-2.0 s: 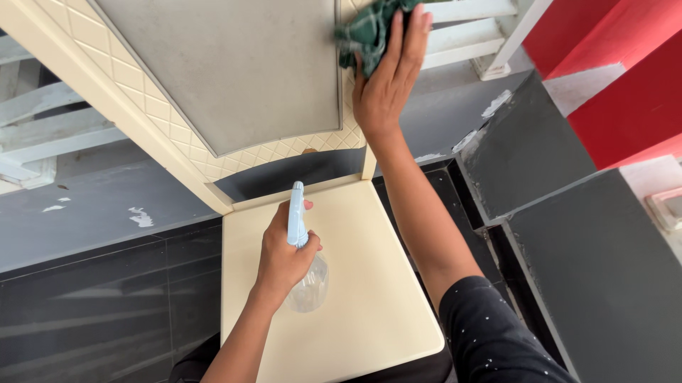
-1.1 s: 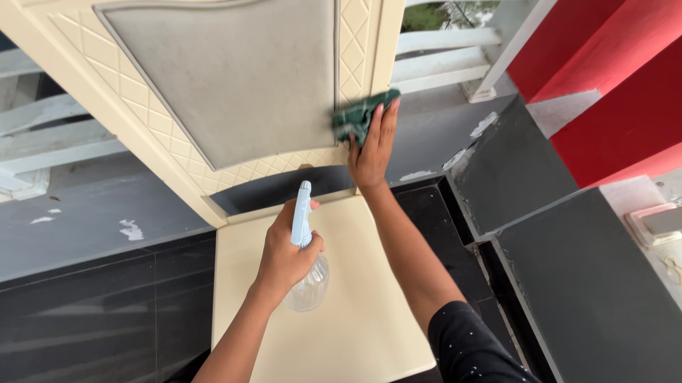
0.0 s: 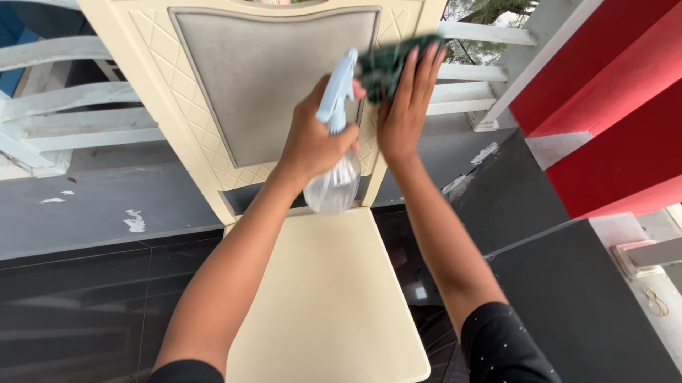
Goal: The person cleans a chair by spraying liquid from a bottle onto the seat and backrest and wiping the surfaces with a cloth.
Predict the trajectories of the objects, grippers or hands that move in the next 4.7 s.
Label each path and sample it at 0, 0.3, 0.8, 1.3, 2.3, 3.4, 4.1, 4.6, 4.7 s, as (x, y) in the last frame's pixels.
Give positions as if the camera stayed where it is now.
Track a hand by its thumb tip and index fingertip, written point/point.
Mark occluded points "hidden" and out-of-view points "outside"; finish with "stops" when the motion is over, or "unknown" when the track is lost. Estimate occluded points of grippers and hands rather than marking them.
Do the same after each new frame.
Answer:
clear spray bottle with light blue trigger: (334, 157) (334, 140) (308, 127) (245, 135) (256, 142) (238, 142) (259, 154) (195, 167) (192, 168)
dark green checked cloth: (396, 66) (419, 46) (411, 26) (393, 23) (348, 17) (314, 3) (340, 17) (223, 16) (261, 7)
left hand: (352, 124)/(358, 80) (348, 104)/(358, 60) (319, 85)/(321, 41) (246, 90)/(236, 39) (256, 100)/(250, 61) (234, 100)/(214, 44) (257, 115)/(245, 68) (184, 127)/(160, 75) (180, 130)/(155, 78)
right hand: (390, 79)/(416, 46) (410, 67)/(435, 34) (406, 33)/outside unknown

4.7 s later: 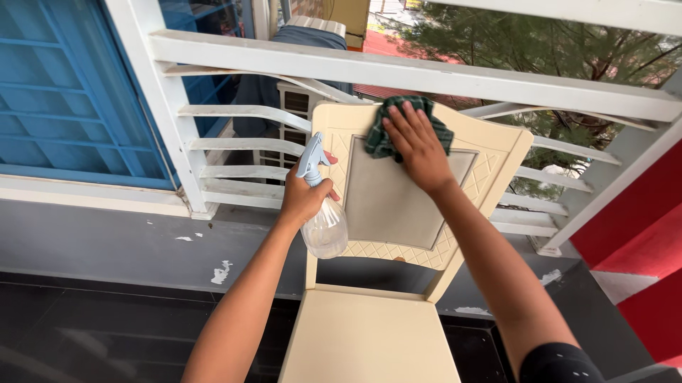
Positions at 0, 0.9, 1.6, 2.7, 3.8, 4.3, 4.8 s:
clear spray bottle with light blue trigger: (322, 211) (321, 216) (317, 215) (316, 273) (338, 319) (326, 323) (351, 318)
dark green checked cloth: (406, 129) (387, 133) (363, 122) (369, 132) (415, 269) (359, 252) (427, 270)
left hand: (328, 183)/(328, 150) (326, 187)/(329, 162) (322, 187)/(324, 155) (326, 247)/(329, 217) (354, 298)/(362, 277) (339, 299)/(345, 276) (367, 296)/(375, 268)
right hand: (402, 139)/(383, 117) (385, 146)/(366, 120) (370, 134)/(346, 111) (365, 146)/(351, 128) (408, 278)/(396, 262) (355, 264)/(341, 250) (420, 275)/(406, 260)

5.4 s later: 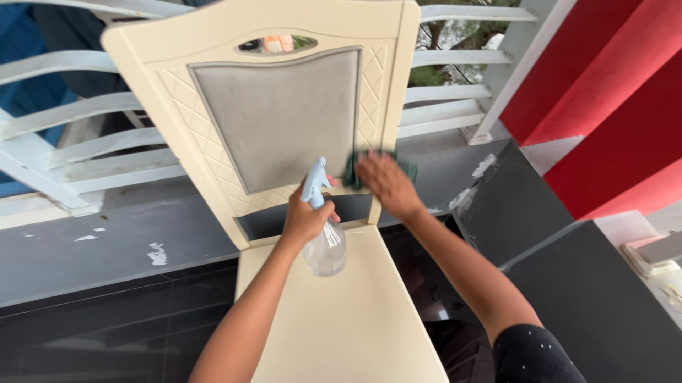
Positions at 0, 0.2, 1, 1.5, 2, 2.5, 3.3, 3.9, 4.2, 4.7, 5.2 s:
clear spray bottle with light blue trigger: (322, 231) (321, 231) (251, 223) (303, 205) (223, 244) (247, 277) (305, 271) (335, 242) (337, 246) (313, 220) (242, 274)
dark green checked cloth: (377, 171) (375, 158) (285, 63) (379, 58) (232, 97) (226, 93) (392, 198) (389, 137) (384, 179) (403, 66) (216, 84)
left hand: (329, 205)/(325, 164) (330, 203)/(332, 171) (251, 185)/(240, 149) (305, 169)/(298, 134) (221, 211)/(207, 177) (245, 248)/(234, 215) (314, 244)/(315, 217) (344, 219)/(349, 193) (350, 222)/(356, 193) (315, 191)/(311, 145) (241, 244)/(223, 202)
right hand: (371, 177)/(356, 159) (371, 166)/(356, 149) (289, 72)/(253, 53) (381, 69)/(358, 41) (245, 113)/(199, 97) (236, 109)/(202, 93) (388, 208)/(371, 197) (398, 151)/(384, 127) (387, 185)/(375, 166) (408, 74)/(393, 38) (241, 90)/(184, 70)

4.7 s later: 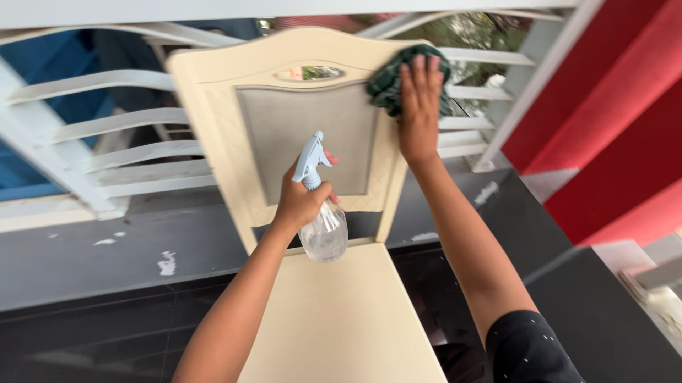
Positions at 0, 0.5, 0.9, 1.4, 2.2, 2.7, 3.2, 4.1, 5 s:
clear spray bottle with light blue trigger: (320, 211) (251, 256) (239, 282) (236, 289) (248, 285) (244, 302) (245, 305) (310, 277) (330, 237)
dark green checked cloth: (408, 82) (247, 85) (253, 142) (267, 206) (244, 83) (281, 221) (275, 192) (391, 203) (400, 102)
left hand: (324, 185)/(324, 144) (252, 228)/(240, 188) (242, 254)/(236, 221) (238, 258)/(225, 221) (246, 260)/(240, 228) (246, 275)/(238, 240) (250, 278)/(249, 247) (321, 254)/(326, 227) (338, 215)/(343, 187)
right hand: (412, 90)/(401, 57) (267, 92)/(223, 70) (251, 148)/(221, 139) (263, 206)/(239, 205) (254, 96)/(221, 81) (279, 230)/(259, 224) (270, 207)/(252, 197) (389, 212)/(374, 197) (403, 123)/(397, 91)

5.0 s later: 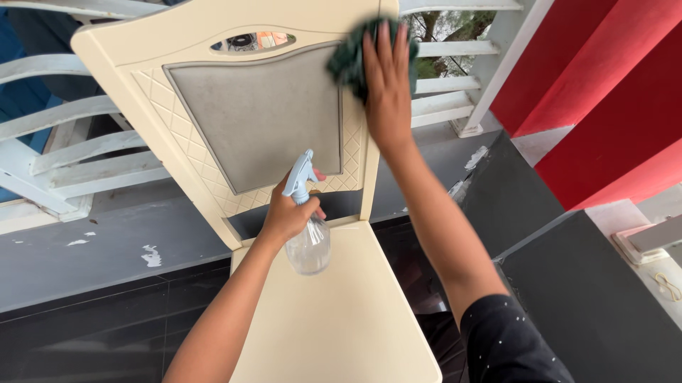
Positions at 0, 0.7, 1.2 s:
clear spray bottle with light blue trigger: (306, 226) (291, 188) (230, 212)
dark green checked cloth: (373, 60) (370, 30) (213, 30)
left hand: (313, 201)/(316, 168) (297, 156)/(303, 116) (220, 178)/(207, 132)
right hand: (379, 86)/(367, 47) (376, 57)/(357, 14) (216, 45)/(163, 15)

